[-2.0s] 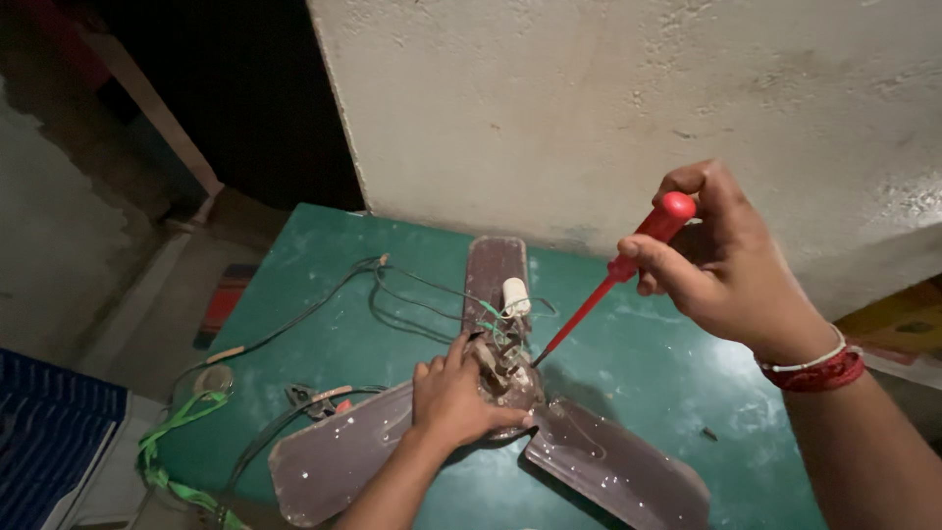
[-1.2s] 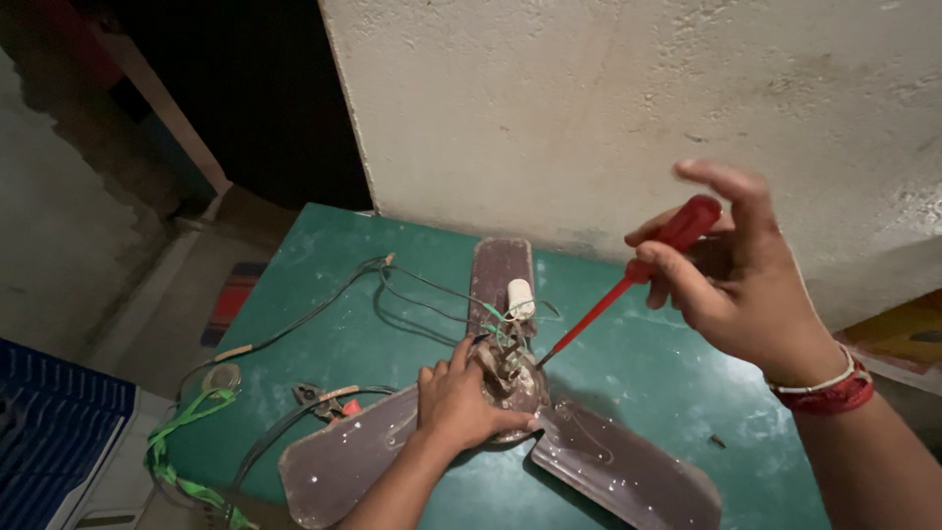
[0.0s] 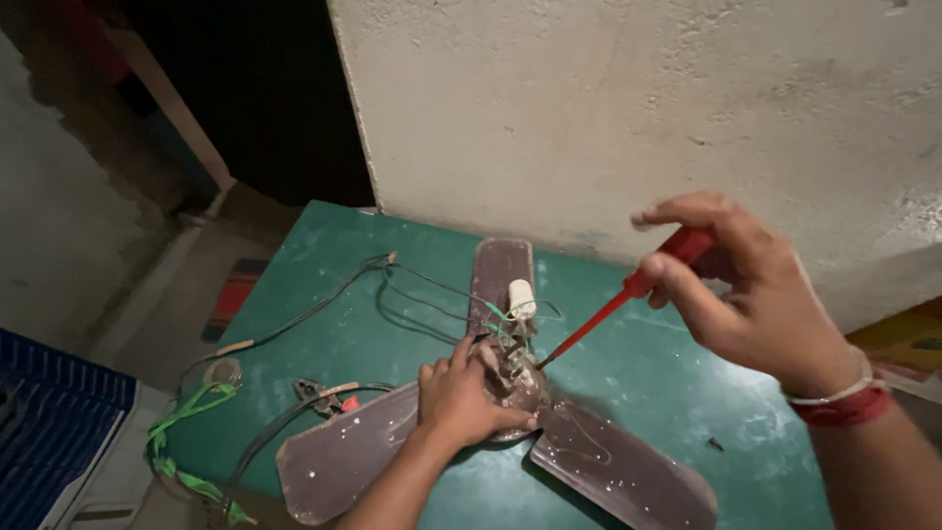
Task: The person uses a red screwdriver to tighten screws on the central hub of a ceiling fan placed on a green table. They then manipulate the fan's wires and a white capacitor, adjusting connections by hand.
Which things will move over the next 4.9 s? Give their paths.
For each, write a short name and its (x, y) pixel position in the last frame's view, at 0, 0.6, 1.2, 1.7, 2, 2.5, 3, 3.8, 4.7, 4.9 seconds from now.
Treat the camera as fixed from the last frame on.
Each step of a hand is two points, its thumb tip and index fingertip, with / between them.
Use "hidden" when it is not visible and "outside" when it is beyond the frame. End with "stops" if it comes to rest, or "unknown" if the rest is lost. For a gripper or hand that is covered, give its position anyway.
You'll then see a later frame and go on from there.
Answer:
red screwdriver: (631, 290) (632, 296) (623, 298) (616, 298) (626, 293) (638, 284) (632, 283) (654, 294) stops
right hand: (658, 268)/(658, 225) (650, 272)/(671, 216) (651, 282)/(654, 232) (644, 288)/(648, 243) (635, 280)/(668, 199) (705, 240)/(661, 224) (695, 255)/(671, 201) (758, 258)/(713, 226) (765, 253)/(716, 227) (761, 251)/(719, 224)

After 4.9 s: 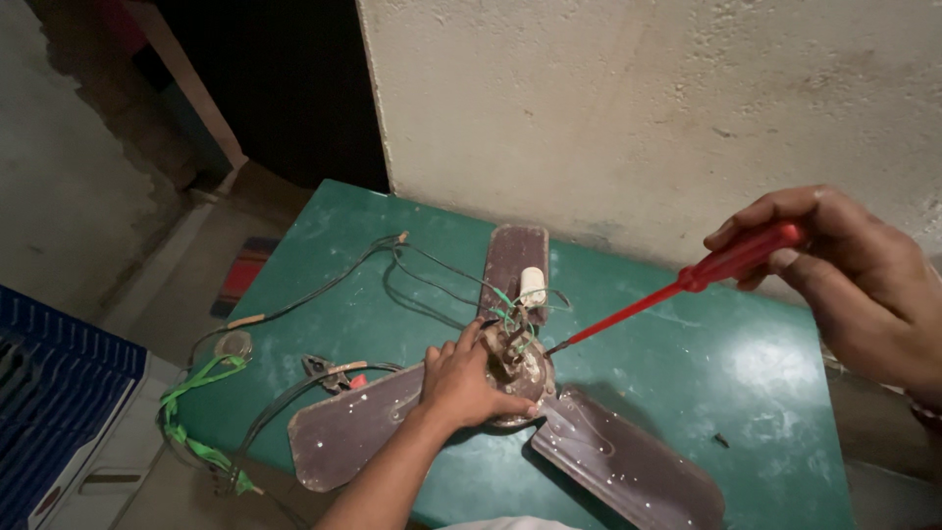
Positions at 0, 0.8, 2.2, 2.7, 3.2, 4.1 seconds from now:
red screwdriver: (679, 287) (647, 281) (690, 285) (786, 311) (759, 350) (732, 388)
left hand: (531, 419)/(491, 339) (530, 416)/(494, 337) (541, 411)/(492, 330) (523, 433)/(465, 374) (517, 454)/(485, 431) (525, 408)/(535, 407)
right hand: (792, 248)/(749, 219) (719, 244)/(687, 218) (758, 249)/(769, 204) (903, 260)/(904, 217) unknown

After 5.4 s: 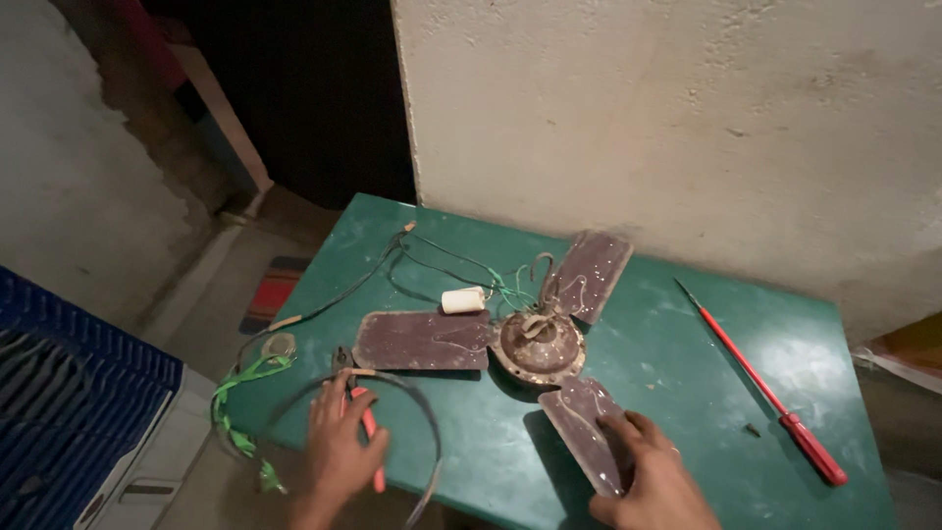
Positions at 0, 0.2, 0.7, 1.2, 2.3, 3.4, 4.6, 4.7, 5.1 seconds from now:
brown three-blade ceiling fan: (539, 346) (537, 345) (559, 356) (562, 356) (572, 351) (562, 352) stops
red-handled pliers: (356, 400) (341, 405) (305, 369) (310, 362) stops
small dark screw: (752, 430) (752, 430) (752, 430) hidden (700, 408) (591, 385) stops
left hand: (383, 432)/(372, 395) (353, 429)/(353, 395) (321, 382)/(333, 348) (426, 393)/(393, 359) (568, 456)/(520, 374) (556, 450)/(523, 373) stops
right hand: (598, 500)/(604, 413) (598, 499)/(603, 414) (642, 507)/(640, 424) (692, 429)/(660, 374) (708, 414)/(700, 406) (601, 391)/(597, 383) (588, 389)/(596, 385) stops

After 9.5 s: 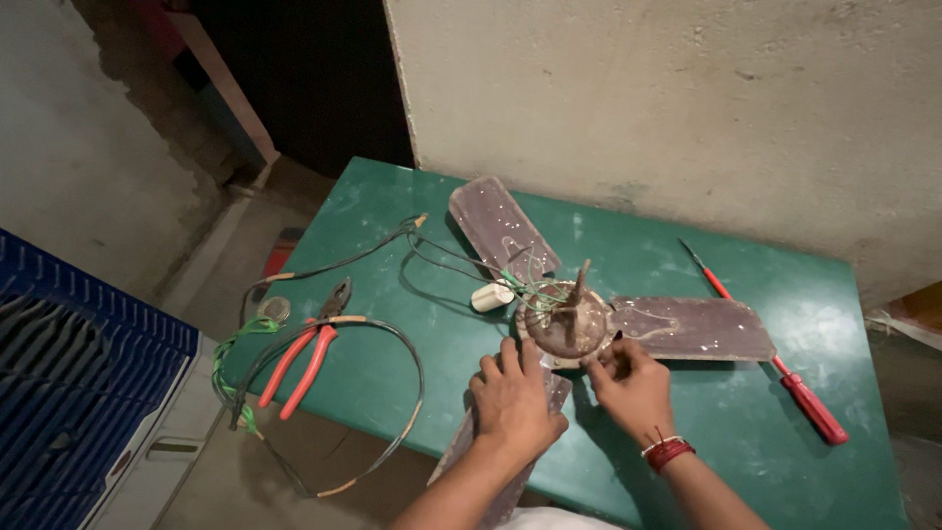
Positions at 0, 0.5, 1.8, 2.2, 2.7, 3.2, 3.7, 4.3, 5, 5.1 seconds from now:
red screwdriver: (773, 358) (773, 358) (772, 352) (916, 309) (826, 350) (783, 335) (772, 324) (739, 323) stops
left hand: (558, 422)/(523, 340) (558, 423)/(523, 338) (580, 406)/(556, 341) (565, 395)/(591, 359) (571, 399)/(581, 366) (568, 397)/(580, 365) (566, 394)/(581, 364) (566, 394)/(541, 331) (563, 399)/(516, 322) (564, 400)/(516, 322)
right hand: (592, 361)/(604, 360) (593, 362)/(602, 357) (792, 385)/(809, 364) (934, 385)/(922, 365) (909, 371)/(879, 341) (850, 352)/(827, 339) (809, 335)/(817, 321) (802, 336)/(773, 308) (798, 313)/(811, 303) (818, 323)/(810, 308)

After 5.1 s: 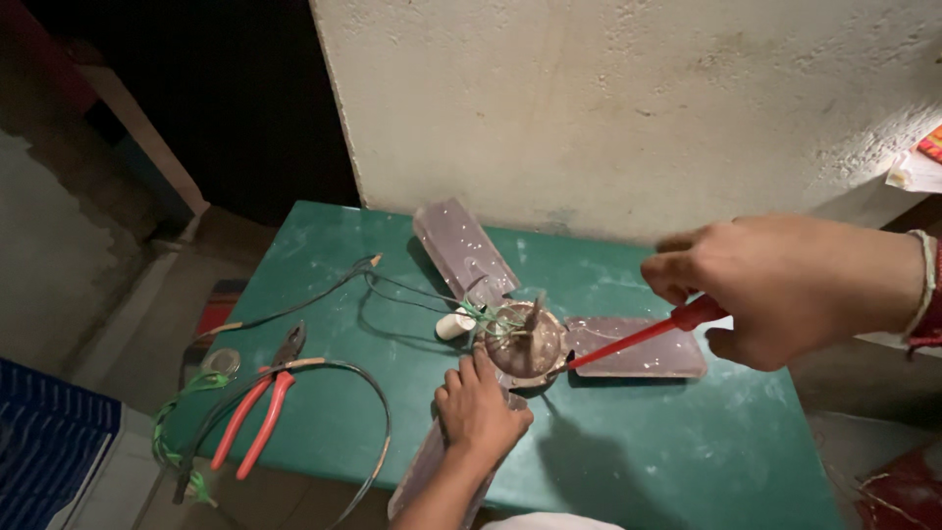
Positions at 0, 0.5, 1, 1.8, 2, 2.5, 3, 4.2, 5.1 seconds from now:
right hand: (721, 322)/(714, 310) (725, 317)/(694, 321) (724, 319)/(702, 314) (729, 313)/(702, 312) (731, 315)/(706, 313) (730, 312)/(705, 313) (730, 310)/(709, 311) (705, 326)/(677, 325) (719, 326)/(698, 327)

